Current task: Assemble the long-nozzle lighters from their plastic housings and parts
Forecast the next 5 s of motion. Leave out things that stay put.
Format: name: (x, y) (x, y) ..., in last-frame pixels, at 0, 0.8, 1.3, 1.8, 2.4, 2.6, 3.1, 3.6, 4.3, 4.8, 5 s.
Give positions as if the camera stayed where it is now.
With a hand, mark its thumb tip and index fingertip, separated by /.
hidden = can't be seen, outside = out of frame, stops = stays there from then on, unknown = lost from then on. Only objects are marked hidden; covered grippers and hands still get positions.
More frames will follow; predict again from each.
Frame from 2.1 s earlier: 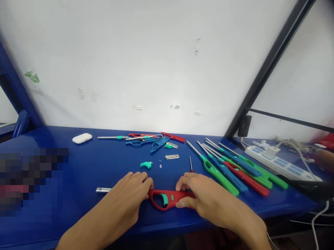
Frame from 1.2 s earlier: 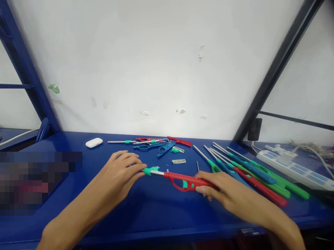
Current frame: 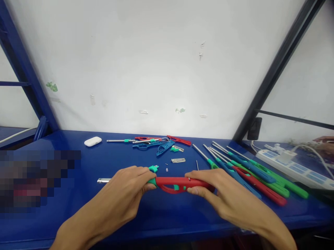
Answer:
red long-nozzle lighter: (166, 182) (161, 179) (160, 182) (153, 186) (154, 185) (154, 190) (154, 185) (156, 189) (158, 188) (159, 187) (156, 185)
small screwdriver with clear purple handle: (197, 166) (197, 166) (197, 166) (197, 166) (196, 161) (196, 158) (197, 150) (174, 160) (185, 173) (183, 178) (179, 175)
left hand: (149, 182)/(156, 188) (148, 178)/(151, 187) (156, 192)/(162, 174) (147, 191)/(144, 199) (145, 191)/(159, 179) (151, 192)/(160, 188) (136, 190)/(156, 187) (159, 194)/(162, 189) (159, 192)/(163, 188) (160, 190)/(162, 187) (157, 189)/(159, 186)
right hand: (192, 188)/(184, 179) (181, 184)/(175, 181) (182, 180)/(172, 179) (197, 162)/(196, 166) (200, 164)/(190, 160) (196, 159)/(191, 158) (192, 153)/(195, 160) (172, 163)/(171, 163) (184, 171)/(179, 173) (176, 182)/(176, 183) (175, 178)/(176, 182)

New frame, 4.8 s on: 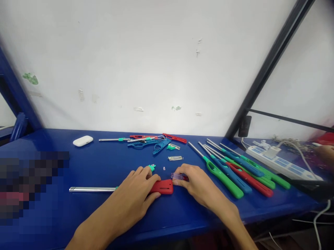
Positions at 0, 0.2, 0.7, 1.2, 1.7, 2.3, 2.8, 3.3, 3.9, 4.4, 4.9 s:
small screwdriver with clear purple handle: (182, 177) (179, 175) (179, 177) (180, 179) (180, 179) (181, 179) (184, 157) (182, 162) (180, 164) (177, 168) (179, 168)
left hand: (158, 190)/(160, 186) (155, 189)/(156, 186) (158, 190)/(162, 185) (159, 190)/(163, 189) (161, 191)/(163, 189) (161, 191)/(164, 188) (161, 192)/(166, 186) (161, 193)/(166, 184) (162, 192)/(167, 185) (162, 191)/(164, 189) (162, 191)/(165, 185)
right hand: (173, 180)/(174, 181) (172, 177)/(174, 180) (173, 178)/(172, 182) (174, 180)/(176, 188) (174, 179)/(178, 188) (172, 181)/(178, 190) (183, 159)/(182, 163) (183, 160)/(181, 159) (179, 162)/(177, 161) (176, 169)/(169, 158) (180, 161)/(173, 153)

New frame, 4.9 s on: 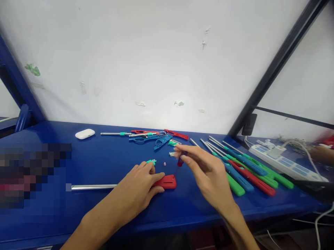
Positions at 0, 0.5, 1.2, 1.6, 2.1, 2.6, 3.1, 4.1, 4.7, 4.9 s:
red long-nozzle lighter: (159, 182) (159, 183) (159, 182) (159, 182) (159, 181) (159, 183) (160, 181) (159, 182) (177, 183) (183, 151)
small screwdriver with clear purple handle: (181, 161) (183, 162) (181, 163) (182, 162) (181, 162) (180, 163) (181, 163) (196, 158) (188, 169) (188, 169)
left hand: (162, 185)/(165, 180) (162, 186)/(166, 179) (162, 185)/(165, 181) (161, 185)/(165, 180) (161, 186)/(164, 182) (163, 186)/(164, 182) (162, 186)/(166, 178) (158, 186)/(162, 183) (163, 177)/(182, 176) (159, 170)/(176, 158)
right hand: (182, 156)/(175, 147) (185, 154)/(177, 150) (183, 158)/(175, 150) (185, 156)/(173, 148) (183, 155)/(172, 147) (181, 156)/(173, 150) (181, 156)/(170, 152) (197, 154)/(202, 154) (180, 179)/(174, 177) (205, 164)/(200, 172)

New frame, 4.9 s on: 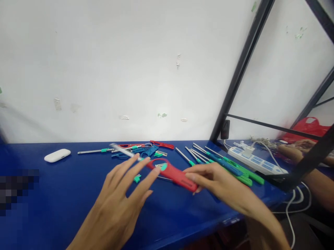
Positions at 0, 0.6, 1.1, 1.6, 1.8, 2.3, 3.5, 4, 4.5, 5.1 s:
red long-nozzle lighter: (159, 167) (216, 166) (213, 168) stops
red lighter housing half: (163, 144) (163, 144) (163, 144) (163, 144) (163, 144) (160, 143) (149, 203) (144, 204) stops
metal nozzle with green collar and wires: (131, 148) (131, 148) (131, 148) (131, 148) (131, 148) (131, 148) (131, 148) (129, 149) (133, 143) (130, 187)
left hand: (141, 187)/(157, 173) (135, 177)/(140, 168) (106, 187)/(127, 179) (121, 177)/(131, 163) (120, 181)/(135, 176) (120, 184)/(130, 195) (127, 190)/(133, 188) (122, 192)/(125, 201) (115, 183)/(121, 191) (131, 188)/(145, 181)
right hand: (185, 175)/(182, 183) (228, 171)/(229, 175) (235, 145)/(232, 165) (198, 153)/(191, 169) (173, 150)/(172, 148) (165, 146)/(165, 142) (163, 187)/(155, 198) (139, 152)/(138, 145) (141, 143)/(141, 137) (141, 188)/(139, 186)

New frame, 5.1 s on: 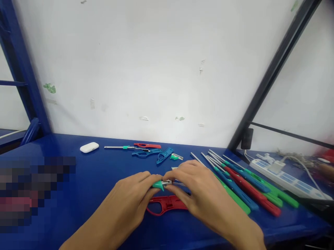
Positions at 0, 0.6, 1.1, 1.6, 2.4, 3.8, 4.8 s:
red lighter housing half: (168, 203) (168, 203) (159, 207) (156, 207) (163, 206) (164, 206) (167, 209)
metal nozzle with green collar and wires: (156, 185) (146, 189) (134, 198) (130, 201) (139, 203) (142, 202) (139, 200)
green plastic trigger: (154, 178) (154, 178) (154, 178) (154, 178) (154, 178) (153, 180) (157, 204)
left hand: (155, 186)/(167, 181) (145, 191)/(157, 187) (134, 199)/(143, 202) (137, 200)/(137, 208) (131, 198)/(134, 211) (144, 184)/(151, 185) (149, 197)/(153, 207)
right hand: (166, 187)/(163, 185) (166, 187)/(161, 185) (157, 196)/(152, 201) (155, 199)/(149, 206) (167, 188)/(165, 191) (170, 202)/(169, 210) (171, 198)/(170, 207)

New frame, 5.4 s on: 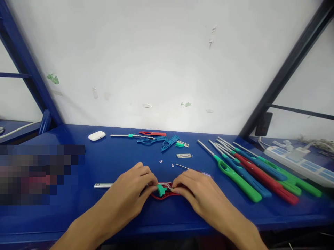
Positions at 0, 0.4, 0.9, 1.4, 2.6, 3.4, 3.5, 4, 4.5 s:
metal nozzle with green collar and wires: (107, 185) (108, 188) (109, 189) (114, 185) (115, 187) (114, 189) (114, 189) (111, 192) (112, 192)
left hand: (155, 183)/(157, 192) (154, 183)/(158, 190) (155, 187)/(158, 195) (151, 184)/(159, 189) (146, 187)/(162, 190) (147, 188)/(161, 192) (146, 188)/(161, 192) (148, 188)/(158, 191) (148, 191)/(159, 193)
right hand: (174, 186)/(172, 192) (177, 190)/(174, 194) (176, 194)/(174, 197) stops

